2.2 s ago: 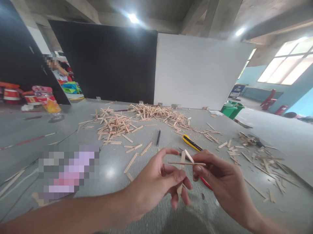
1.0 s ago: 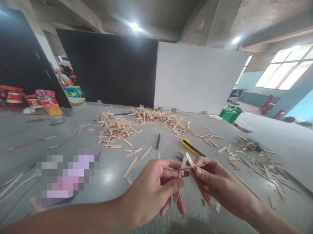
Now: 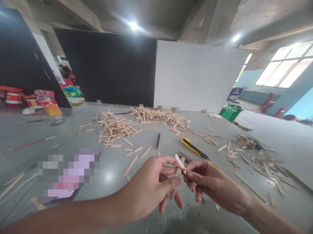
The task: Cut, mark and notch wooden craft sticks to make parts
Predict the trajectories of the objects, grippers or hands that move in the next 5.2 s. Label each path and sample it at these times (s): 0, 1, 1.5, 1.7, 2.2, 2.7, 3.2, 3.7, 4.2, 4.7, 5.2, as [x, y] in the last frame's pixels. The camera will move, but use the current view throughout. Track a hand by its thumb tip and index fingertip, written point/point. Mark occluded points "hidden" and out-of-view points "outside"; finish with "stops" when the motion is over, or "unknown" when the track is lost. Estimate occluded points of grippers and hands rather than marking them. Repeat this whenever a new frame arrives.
notched wooden craft stick: [186, 170] [193, 178] [193, 171] [197, 175] [191, 184] [192, 180] [182, 171] [182, 169] [183, 172] [183, 173] [197, 186]
notched wooden craft stick: [178, 177] [182, 182] [181, 172] [186, 172] [185, 176] [187, 176] [185, 171] [186, 170] [187, 170] [186, 171] [189, 175]
notched wooden craft stick: [182, 166] [186, 172] [185, 164] [188, 167] [183, 178] [184, 175] [186, 175] [188, 174] [185, 174] [185, 176] [185, 180]
left hand: [186, 177]/[191, 173] [189, 188]/[195, 182] [193, 180]/[194, 181] [193, 182]/[198, 172] [192, 178]/[194, 167] [191, 176]/[195, 167] [195, 188]/[192, 172] [192, 176]/[186, 161] [199, 181]/[192, 172] [201, 185]/[189, 173] [205, 191]/[192, 181]
right hand: [186, 176]/[183, 180] [186, 181]/[193, 183] [190, 171]/[192, 178] [192, 172]/[194, 179] [188, 179]/[192, 191] [192, 173]/[192, 186] [189, 173]/[185, 185] [191, 171]/[190, 186] [191, 171]/[189, 187] [190, 175]/[187, 185] [190, 183]/[190, 189]

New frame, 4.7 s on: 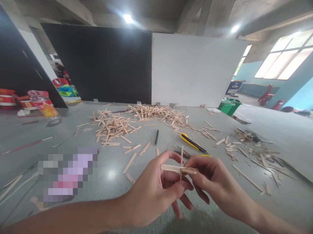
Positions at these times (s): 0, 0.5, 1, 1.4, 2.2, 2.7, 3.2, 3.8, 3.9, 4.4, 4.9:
notched wooden craft stick: [179, 168] [192, 180] [192, 178] [190, 174] [190, 174] [190, 171] [177, 158] [184, 160] [184, 163] [185, 174] [187, 179]
notched wooden craft stick: [181, 166] [184, 170] [184, 171] [184, 169] [184, 169] [183, 167] [174, 159] [183, 162] [182, 164] [184, 176] [188, 180]
notched wooden craft stick: [181, 171] [180, 175] [178, 174] [179, 172] [178, 171] [179, 170] [173, 161] [180, 158] [182, 162] [182, 174] [180, 179]
left hand: [196, 180]/[185, 168] [199, 184]/[187, 175] [200, 196]/[191, 174] [200, 194]/[195, 171] [194, 185]/[192, 169] [196, 182]/[191, 171] [182, 160]/[175, 164] [187, 180]/[177, 148] [188, 184]/[187, 157] [192, 212]/[191, 179] [201, 232]/[195, 187]
right hand: [185, 170]/[183, 180] [185, 177]/[186, 184] [188, 176]/[186, 181] [188, 170]/[187, 177] [185, 168]/[186, 181] [185, 169]/[185, 177] [180, 168]/[180, 175] [185, 167]/[190, 175] [184, 167]/[188, 178] [187, 174]/[184, 192] [192, 175]/[190, 190]

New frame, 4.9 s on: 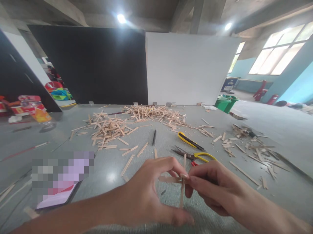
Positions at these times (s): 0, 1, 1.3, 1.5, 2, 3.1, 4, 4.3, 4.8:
notched wooden craft stick: [182, 179] [183, 171] [181, 171] [181, 163] [186, 169] [178, 168] [176, 157] [174, 159] [176, 157]
notched wooden craft stick: [183, 180] [183, 172] [182, 170] [179, 168] [181, 174] [178, 168] [175, 159] [176, 161] [174, 160]
notched wooden craft stick: [176, 180] [177, 170] [179, 174] [182, 159] [188, 169] [177, 163] [180, 154] [180, 155] [177, 153]
left hand: [196, 233]/[190, 187] [172, 154]/[173, 160] [181, 166]/[181, 179] [171, 168]/[178, 169] [171, 174]/[183, 176] [189, 177]/[173, 151] [182, 168]/[175, 152] [182, 169]/[174, 152] [181, 164]/[176, 157]
right hand: [187, 175]/[187, 190] [186, 168]/[185, 185] [183, 168]/[186, 184] [188, 164]/[182, 163] [189, 165]/[190, 172] [189, 167]/[188, 173] [195, 165]/[184, 161] [192, 161]/[184, 161] [192, 149]/[177, 157]

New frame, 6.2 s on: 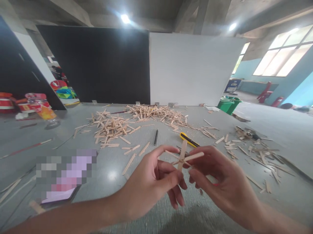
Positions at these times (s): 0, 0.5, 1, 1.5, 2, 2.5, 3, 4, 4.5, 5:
notched wooden craft stick: [187, 159] [189, 161] [189, 174] [183, 168] [183, 172] [188, 154] [187, 153] [166, 150] [160, 144] [152, 132]
notched wooden craft stick: [181, 161] [184, 166] [189, 172] [184, 169] [184, 173] [169, 148] [165, 166] [163, 195] stops
notched wooden craft stick: [180, 160] [187, 167] [189, 176] [184, 172] [182, 174] [170, 151] [169, 169] [159, 197] stops
scissors with red and yellow handles: [195, 158] [195, 158] [195, 158] [195, 158] [195, 158] [195, 158] [195, 158] [195, 160] [196, 161] [185, 155]
left hand: [187, 168]/[181, 155] [189, 172]/[184, 165] [185, 168]/[185, 178] [176, 174]/[177, 180] [170, 175]/[176, 182] [168, 154]/[165, 162] [161, 168]/[159, 178] [168, 154]/[171, 157] [160, 157]/[167, 138] [151, 140]/[152, 149]
right hand: [193, 166]/[189, 161] [194, 159]/[188, 166] [188, 164]/[181, 158] [185, 172]/[185, 169] [186, 175]/[183, 179] [186, 161]/[186, 163] [189, 162]/[189, 164] [204, 168]/[204, 174] [206, 161]/[199, 163] [184, 154]/[180, 165]

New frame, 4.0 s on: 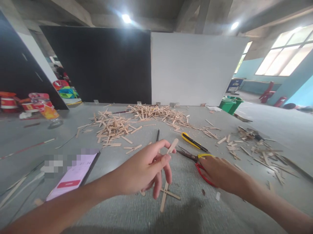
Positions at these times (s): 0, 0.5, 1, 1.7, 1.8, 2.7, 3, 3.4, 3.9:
notched wooden craft stick: [170, 150] [165, 143] [157, 131] [147, 162] [147, 162] hidden hidden hidden hidden
notched wooden craft stick: [168, 193] [168, 193] [168, 193] hidden hidden [170, 162] [167, 175] [172, 150] [183, 165]
notched wooden craft stick: [164, 196] [164, 196] [164, 196] hidden hidden [174, 159] [176, 156] [182, 163] [182, 163]
scissors with red and yellow handles: [198, 160] [198, 161] [188, 155] [172, 179] [172, 178] [189, 156] [192, 151] [194, 157] [208, 148]
left hand: [172, 154]/[175, 156] [165, 157]/[171, 138] [155, 140]/[156, 149] [164, 204]/[161, 211] [162, 198]/[161, 205] [173, 162]/[173, 167] [174, 166]/[171, 170] [172, 155]/[169, 163] [174, 160]/[182, 166]
right hand: [207, 168]/[206, 174] [208, 161]/[202, 163] [187, 154]/[183, 164] [183, 199]/[182, 193] [183, 197]/[181, 193] [184, 167]/[191, 167] [183, 159]/[191, 161] [181, 156]/[190, 160] [201, 154]/[200, 172]

